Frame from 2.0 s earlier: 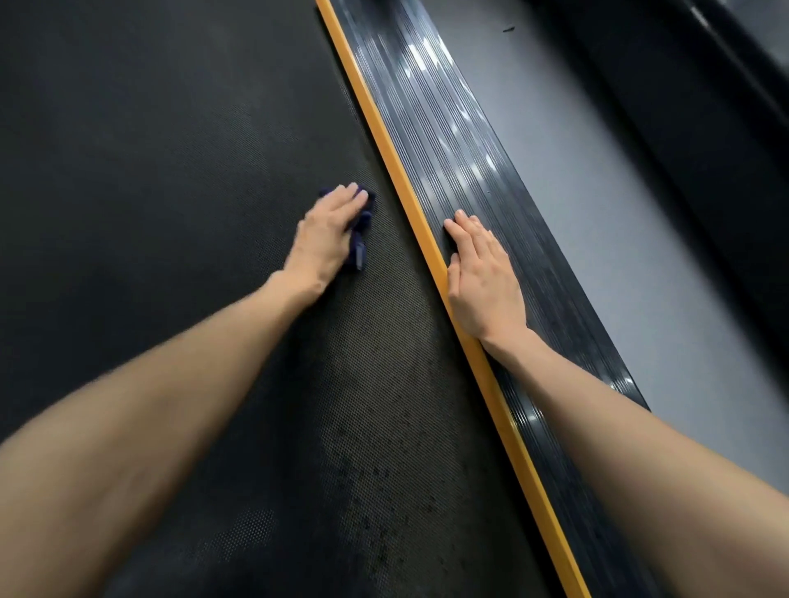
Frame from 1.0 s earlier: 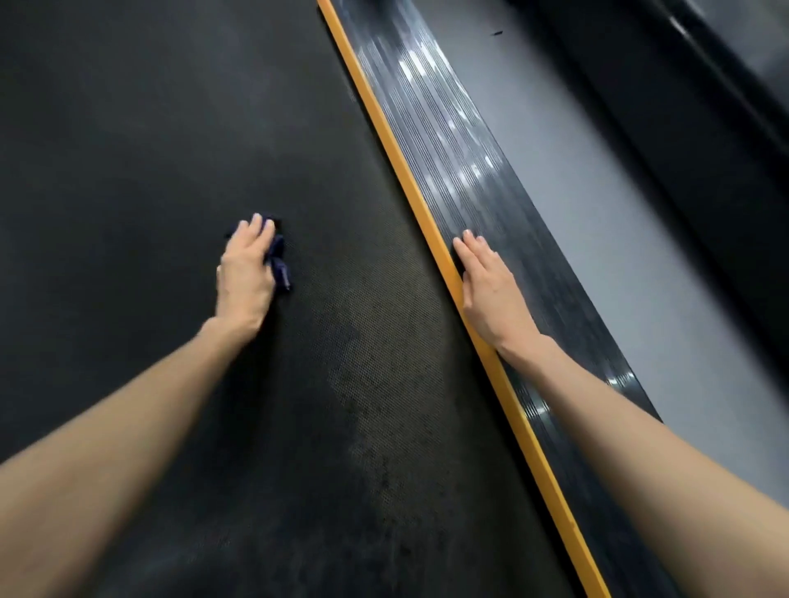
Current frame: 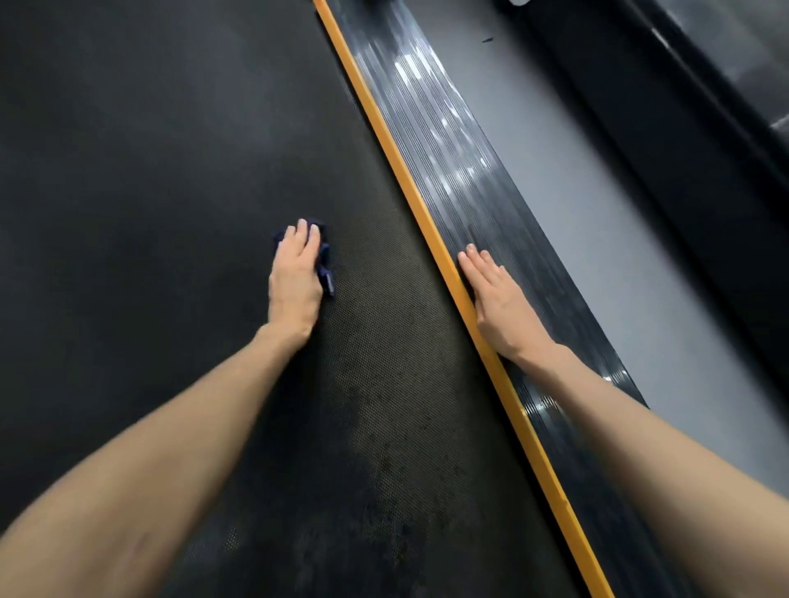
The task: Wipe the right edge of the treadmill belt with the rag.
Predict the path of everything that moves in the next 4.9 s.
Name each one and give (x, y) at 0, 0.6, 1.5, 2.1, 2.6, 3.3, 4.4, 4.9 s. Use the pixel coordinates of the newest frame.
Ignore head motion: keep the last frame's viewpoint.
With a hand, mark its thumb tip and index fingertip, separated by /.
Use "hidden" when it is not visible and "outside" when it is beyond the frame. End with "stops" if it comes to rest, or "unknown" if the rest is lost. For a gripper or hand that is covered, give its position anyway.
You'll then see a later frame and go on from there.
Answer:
dark blue rag: (319, 256) (420, 339) (349, 275) (360, 334) (303, 335) (409, 420) (332, 308) (349, 359)
left hand: (311, 257)/(312, 230) (425, 331)/(438, 316) (338, 278)/(344, 252) (351, 333)/(358, 307) (289, 333)/(292, 301) (414, 410)/(432, 380) (329, 309)/(333, 276) (334, 364)/(343, 327)
right hand: (481, 288)/(464, 247) (484, 300)/(471, 262) (490, 327)/(482, 282) (487, 340)/(481, 285) (490, 351)/(485, 294) (499, 372)/(493, 316) (498, 368)/(496, 327) (507, 371)/(497, 328)

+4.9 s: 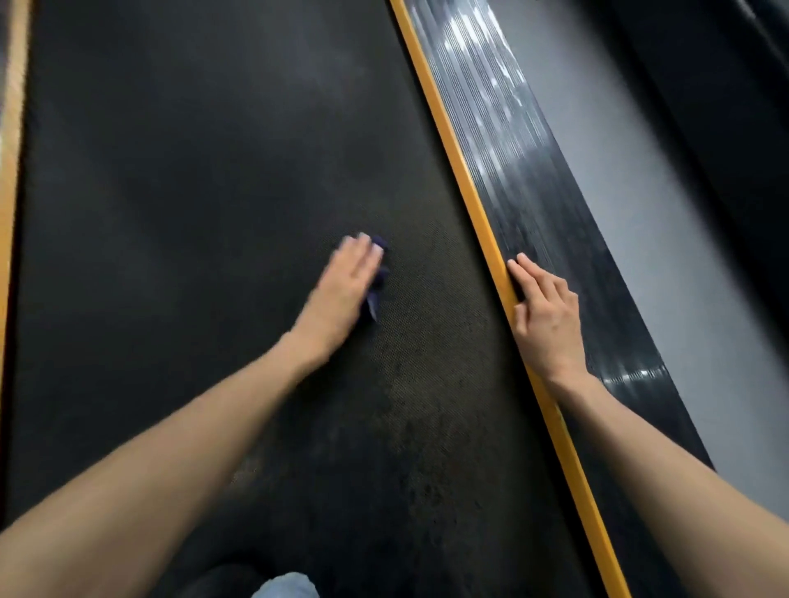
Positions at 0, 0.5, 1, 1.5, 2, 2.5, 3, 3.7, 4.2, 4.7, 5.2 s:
dark blue rag: (372, 276) (457, 358) (471, 362) (469, 379) (472, 363) (433, 387) (324, 322) (222, 416) (201, 354) (172, 384) (131, 474)
left hand: (358, 278)/(370, 246) (447, 354)/(476, 331) (470, 366)/(490, 340) (466, 383)/(497, 372) (469, 360)/(495, 345) (433, 391)/(465, 366) (335, 352)/(307, 282) (30, 449)/(2, 404) outside outside outside
right hand: (520, 300)/(515, 258) (519, 299)/(516, 259) (521, 298)/(517, 261) (519, 301)/(516, 262) (517, 303)/(515, 260) (469, 299)/(452, 263) (345, 290)/(332, 272) (199, 397)/(186, 361) (190, 341)/(180, 300) (171, 367)/(123, 343) (124, 467)/(53, 479)

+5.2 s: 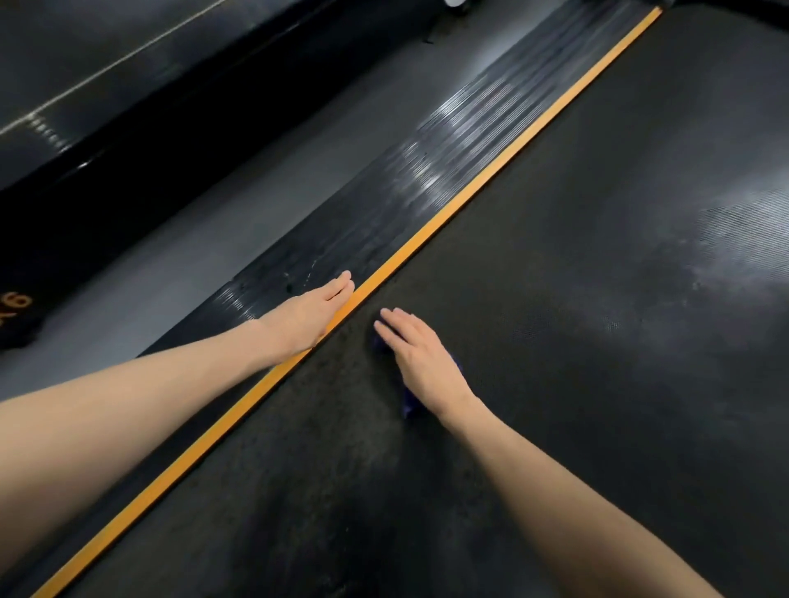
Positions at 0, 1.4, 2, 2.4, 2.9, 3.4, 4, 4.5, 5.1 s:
dark blue rag: (407, 370) (414, 322) (358, 431) (371, 406) (367, 405) (401, 345) (389, 362) (465, 379) (397, 464)
left hand: (324, 321)/(353, 277) (318, 321)/(353, 270) (268, 360)/(296, 332) (286, 365)/(314, 350) (293, 352)/(324, 306) (295, 350)/(319, 304) (279, 362)/(311, 315) (273, 378)/(310, 325) (276, 385)/(307, 324)
right hand: (405, 360)/(382, 327) (409, 302)/(407, 282) (350, 410)/(350, 390) (387, 381)/(382, 350) (353, 384)/(342, 373) (394, 327)/(378, 315) (398, 340)/(391, 320) (481, 356)/(477, 338) (392, 441)/(382, 416)

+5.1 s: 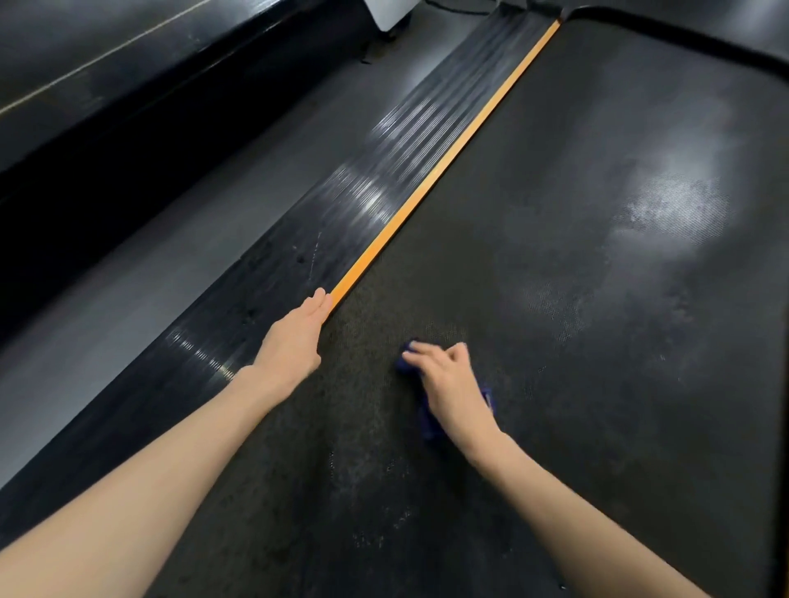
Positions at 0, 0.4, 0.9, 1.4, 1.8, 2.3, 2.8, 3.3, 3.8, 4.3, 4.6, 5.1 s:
dark blue rag: (434, 392) (446, 391) (518, 320) (484, 347) (471, 369) (429, 392) (399, 370) (405, 334) (401, 348) (403, 346) (371, 428) (364, 441)
left hand: (306, 343)/(329, 281) (313, 349)/(328, 284) (313, 342)/(330, 283) (311, 342)/(329, 290) (315, 341)/(330, 289) (300, 346)/(330, 286) (290, 342)/(312, 299) (291, 345)/(313, 297) (292, 345)/(312, 294) (283, 352)/(311, 300) (276, 371)/(300, 329) (272, 375)/(298, 323)
right hand: (427, 370)/(410, 356) (446, 365)/(429, 350) (535, 317)/(527, 293) (485, 344)/(478, 313) (470, 358)/(455, 332) (418, 379)/(392, 360) (389, 356)/(369, 339) (390, 320)/(372, 309) (378, 335)/(364, 327) (395, 329)/(378, 316) (336, 434)/(317, 415) (333, 448)/(306, 421)

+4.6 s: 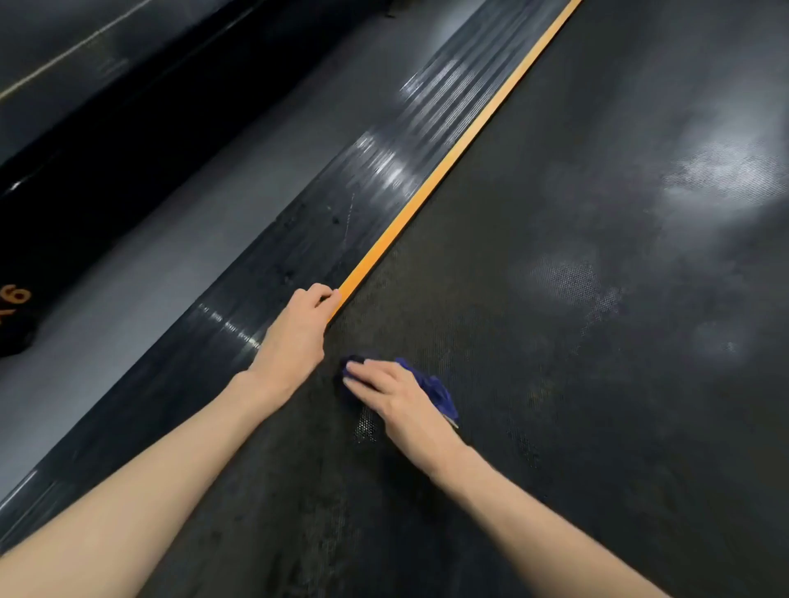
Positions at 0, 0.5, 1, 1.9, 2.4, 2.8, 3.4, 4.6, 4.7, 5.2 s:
dark blue rag: (409, 387) (402, 399) (401, 409) (405, 337) (491, 267) (451, 352) (427, 405) (374, 413) (357, 414) (392, 372)
left hand: (315, 331)/(337, 290) (311, 335)/(336, 284) (300, 337)/(321, 303) (302, 338)/(321, 302) (326, 306)/(346, 281) (326, 283)/(341, 272) (325, 313)/(344, 283) (304, 334)/(333, 296) (302, 335)/(333, 296) (315, 316)/(332, 292)
right hand: (375, 392)/(355, 374) (373, 405)/(345, 379) (380, 392)/(360, 380) (407, 329)/(384, 315) (492, 269)/(474, 245) (425, 354)/(391, 327) (406, 415)/(374, 395) (323, 407)/(307, 392) (333, 425)/(311, 415) (375, 364)/(356, 349)

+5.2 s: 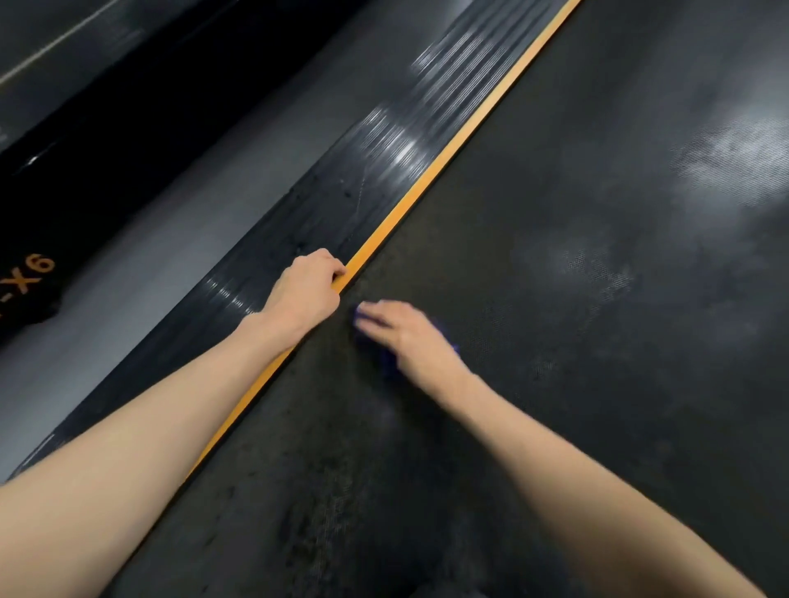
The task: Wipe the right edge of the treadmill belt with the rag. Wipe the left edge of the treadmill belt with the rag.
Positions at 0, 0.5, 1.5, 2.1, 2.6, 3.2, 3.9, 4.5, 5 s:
dark blue rag: (401, 343) (565, 304) (720, 343) (629, 262) (725, 336) (768, 394) (755, 407) (752, 379) (676, 431)
left hand: (326, 286)/(343, 264) (395, 291)/(414, 262) (727, 336)/(743, 300) (633, 270)/(645, 213) (770, 352)/outside (767, 392)/outside (753, 426)/outside (713, 366)/(784, 366) (666, 416)/(709, 405)
right hand: (384, 334)/(365, 320) (558, 304)/(562, 269) (775, 349)/outside outside outside outside outside outside outside

